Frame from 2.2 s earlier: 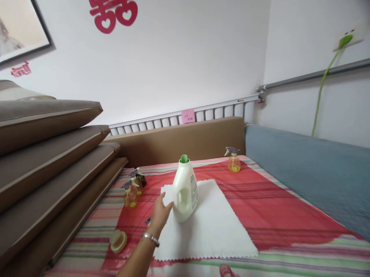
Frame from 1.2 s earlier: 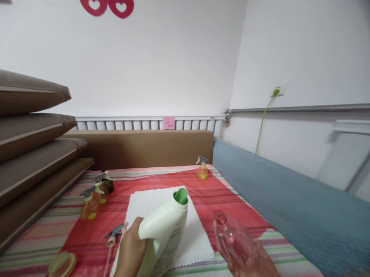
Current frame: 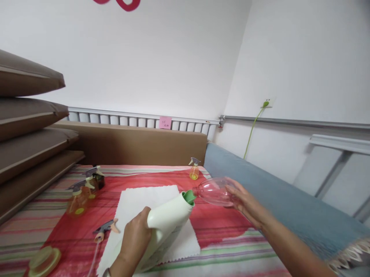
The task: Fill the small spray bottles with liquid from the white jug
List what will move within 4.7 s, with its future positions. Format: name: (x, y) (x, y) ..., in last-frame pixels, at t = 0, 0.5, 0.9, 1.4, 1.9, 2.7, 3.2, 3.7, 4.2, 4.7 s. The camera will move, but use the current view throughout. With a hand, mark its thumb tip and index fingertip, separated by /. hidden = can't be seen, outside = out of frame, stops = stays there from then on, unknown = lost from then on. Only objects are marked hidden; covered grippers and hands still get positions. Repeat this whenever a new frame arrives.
white detergent jug: (164, 229) (165, 228) (164, 229) (165, 229) (162, 229) (166, 230) (147, 214) (150, 180) stops
clear pink bottle: (217, 192) (217, 188) (216, 185) (208, 179) (195, 182) (218, 185) (205, 199) (197, 201) (187, 200) (173, 211)
left hand: (143, 224)/(151, 218) (144, 223)/(151, 218) (143, 224)/(150, 218) (144, 225)/(151, 219) (142, 225)/(149, 222) (144, 231)/(149, 225) (127, 209)/(129, 203) (138, 179)/(136, 177) (135, 192)/(131, 185) (108, 231)/(103, 235)
right hand: (225, 185)/(224, 179) (222, 179)/(222, 172) (219, 177)/(220, 167) (209, 182)/(207, 160) (195, 193)/(187, 165) (217, 182)/(219, 164) (217, 198)/(205, 200) (207, 200)/(196, 198) (196, 197)/(186, 197) (182, 202)/(171, 205)

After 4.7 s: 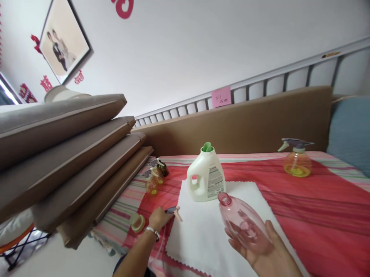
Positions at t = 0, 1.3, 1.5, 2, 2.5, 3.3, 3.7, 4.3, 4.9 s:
clear pink bottle: (245, 224) (221, 225) (221, 226) (222, 222) (225, 225) (225, 227) (219, 232) (218, 228) (215, 228)
pink and grey spray head: (172, 212) (148, 181) (168, 190) (180, 191) (186, 195) (183, 193) (180, 193) (183, 195) (182, 191)
left hand: (171, 215)/(167, 217) (156, 179)/(155, 180) (175, 189)/(172, 189) (192, 191)/(185, 192) (199, 195)/(197, 198) (204, 194)/(195, 194) (197, 195)/(194, 195) (194, 194)/(190, 193) (191, 194)/(188, 192)
right hand: (261, 216)/(240, 212) (240, 220)/(230, 217) (239, 219)/(229, 217) (245, 219)/(234, 214) (246, 221)/(234, 215) (241, 232)/(235, 215) (242, 222)/(217, 228) (237, 225)/(221, 222) (231, 225)/(216, 221)

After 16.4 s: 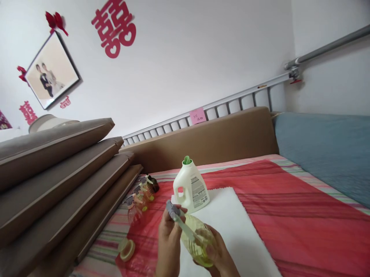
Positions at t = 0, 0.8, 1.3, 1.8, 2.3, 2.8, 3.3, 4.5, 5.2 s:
white detergent jug: (191, 186) (191, 186) (191, 186) (191, 186) (191, 186) (191, 186) (191, 186) (230, 240) (252, 243)
ribbed yellow bottle: (199, 241) (195, 242) (196, 243) (195, 238) (205, 232) (221, 225) (234, 215) (308, 218) outside
grey and pale green spray head: (175, 214) (161, 202) (162, 202) (153, 201) (119, 212) (183, 252) (182, 244) stops
left hand: (182, 214)/(181, 208) (168, 212)/(169, 205) (170, 215)/(170, 206) (156, 202)/(156, 196) (129, 200)/(131, 197) (180, 256)/(186, 250) (173, 207)/(169, 194) (204, 227)/(203, 210) (217, 232)/(226, 212)
right hand: (206, 238)/(205, 225) (208, 231)/(189, 235) (212, 238)/(195, 229) (207, 245)/(201, 224) (217, 229)/(208, 223) (233, 223)/(224, 217) (251, 219)/(238, 214) (342, 228)/(306, 214) outside

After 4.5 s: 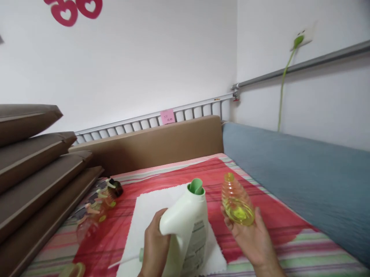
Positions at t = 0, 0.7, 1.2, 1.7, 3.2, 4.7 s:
white detergent jug: (187, 232) (203, 230) (204, 230) (203, 229) (201, 231) (184, 225)
ribbed yellow bottle: (237, 201) (273, 198) (269, 188) (267, 184) (256, 173) (267, 192)
left hand: (166, 226)/(166, 209) (177, 227)/(185, 207) (180, 225)/(190, 205) (180, 226)/(190, 206) (180, 227)/(190, 207) (168, 212)/(171, 199)
right hand: (253, 204)/(236, 198) (297, 188)/(279, 187) (285, 176)/(273, 175) (280, 170)/(270, 167) (257, 162)/(255, 150) (284, 195)/(261, 186)

